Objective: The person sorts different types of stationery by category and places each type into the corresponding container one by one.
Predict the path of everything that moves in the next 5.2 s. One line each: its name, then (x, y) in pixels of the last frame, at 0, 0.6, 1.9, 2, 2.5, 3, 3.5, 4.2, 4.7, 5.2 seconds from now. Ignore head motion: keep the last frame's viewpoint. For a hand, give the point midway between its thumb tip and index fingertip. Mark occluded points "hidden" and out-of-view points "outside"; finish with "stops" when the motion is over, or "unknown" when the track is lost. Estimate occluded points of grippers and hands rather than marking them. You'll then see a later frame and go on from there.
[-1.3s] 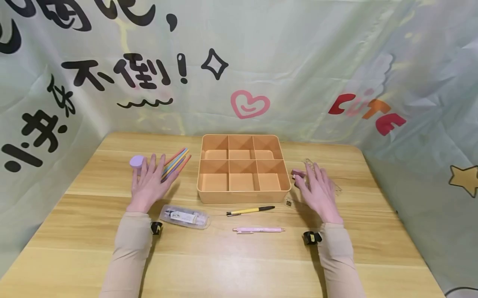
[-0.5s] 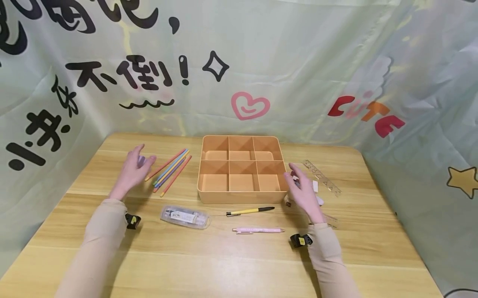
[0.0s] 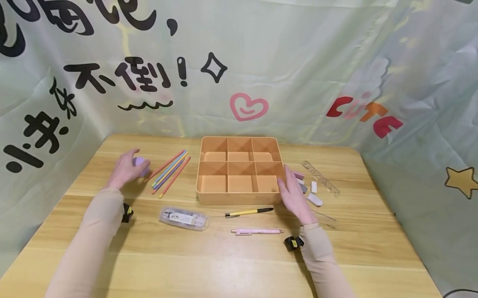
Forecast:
purple pencil sharpener: (140, 164) (141, 163) (165, 146) (170, 144) (191, 141) (204, 141) (214, 146) (219, 153) stops
left hand: (145, 154) (146, 160) (171, 142) (176, 140) (197, 136) (211, 137) (219, 143) (223, 155) (224, 153) (227, 152)

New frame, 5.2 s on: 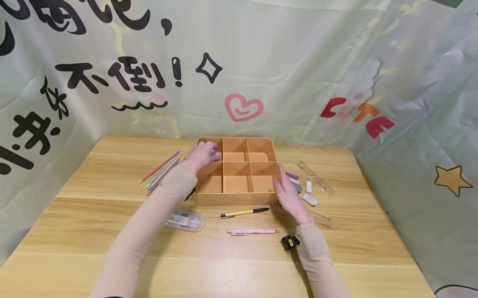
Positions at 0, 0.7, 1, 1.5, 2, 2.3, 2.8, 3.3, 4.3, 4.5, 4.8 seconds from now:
clear plastic compass case: (181, 220) (181, 220) (181, 220) (181, 220) (181, 219) (181, 220) (180, 220) (182, 220) (178, 215) (178, 211) (179, 204)
left hand: (223, 152) (209, 156) (197, 168) (189, 197) (184, 219) (183, 222) (181, 224) (178, 223) (179, 219) (179, 214) (180, 208)

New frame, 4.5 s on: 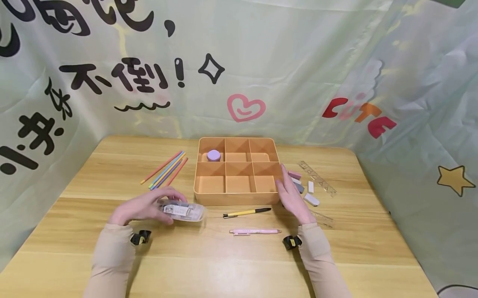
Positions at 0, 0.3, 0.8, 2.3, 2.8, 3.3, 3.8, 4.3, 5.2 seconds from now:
clear plastic compass case: (181, 211) (182, 203) (185, 187) (224, 132) (237, 128) (244, 139) (246, 147) (243, 147) (241, 148)
left hand: (182, 214) (183, 208) (187, 190) (229, 137) (241, 135) (247, 146) (248, 152) (245, 152) (214, 165)

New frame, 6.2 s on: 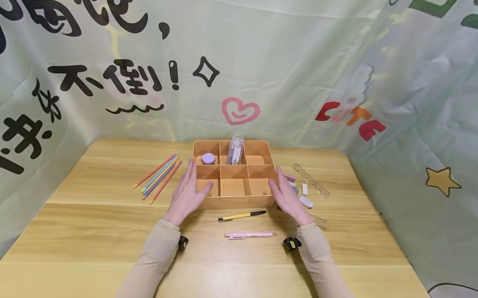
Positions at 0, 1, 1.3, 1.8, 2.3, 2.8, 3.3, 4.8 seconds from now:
clear patterned ruler: (311, 180) (311, 180) (310, 179) (309, 179) (308, 177) (313, 165) (308, 145) (274, 145)
right hand: (279, 172) (319, 177) (325, 184) (326, 189) (324, 192) (326, 177) (319, 159) (288, 133)

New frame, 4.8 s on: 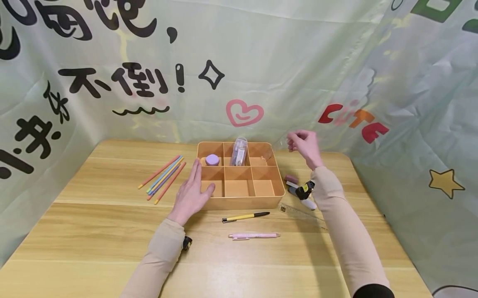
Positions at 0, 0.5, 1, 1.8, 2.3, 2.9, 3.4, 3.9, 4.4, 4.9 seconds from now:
clear patterned ruler: (278, 147) (271, 148) (266, 149) (265, 151) stops
right hand: (292, 135) (284, 134) (278, 136) (273, 143) (275, 145) (279, 146) (287, 144) (295, 152) (307, 176) (310, 202)

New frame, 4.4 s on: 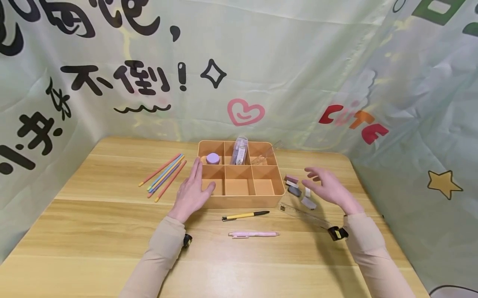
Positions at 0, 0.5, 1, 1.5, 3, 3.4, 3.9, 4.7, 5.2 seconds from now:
clear ruler with dark square label: (305, 215) (305, 215) (305, 215) (304, 217) (303, 217) (307, 206) (309, 193) (317, 172) (309, 166)
right hand: (308, 176) (310, 201) (319, 223) (321, 224) (321, 227) (325, 215) (330, 204) (336, 183) (330, 173)

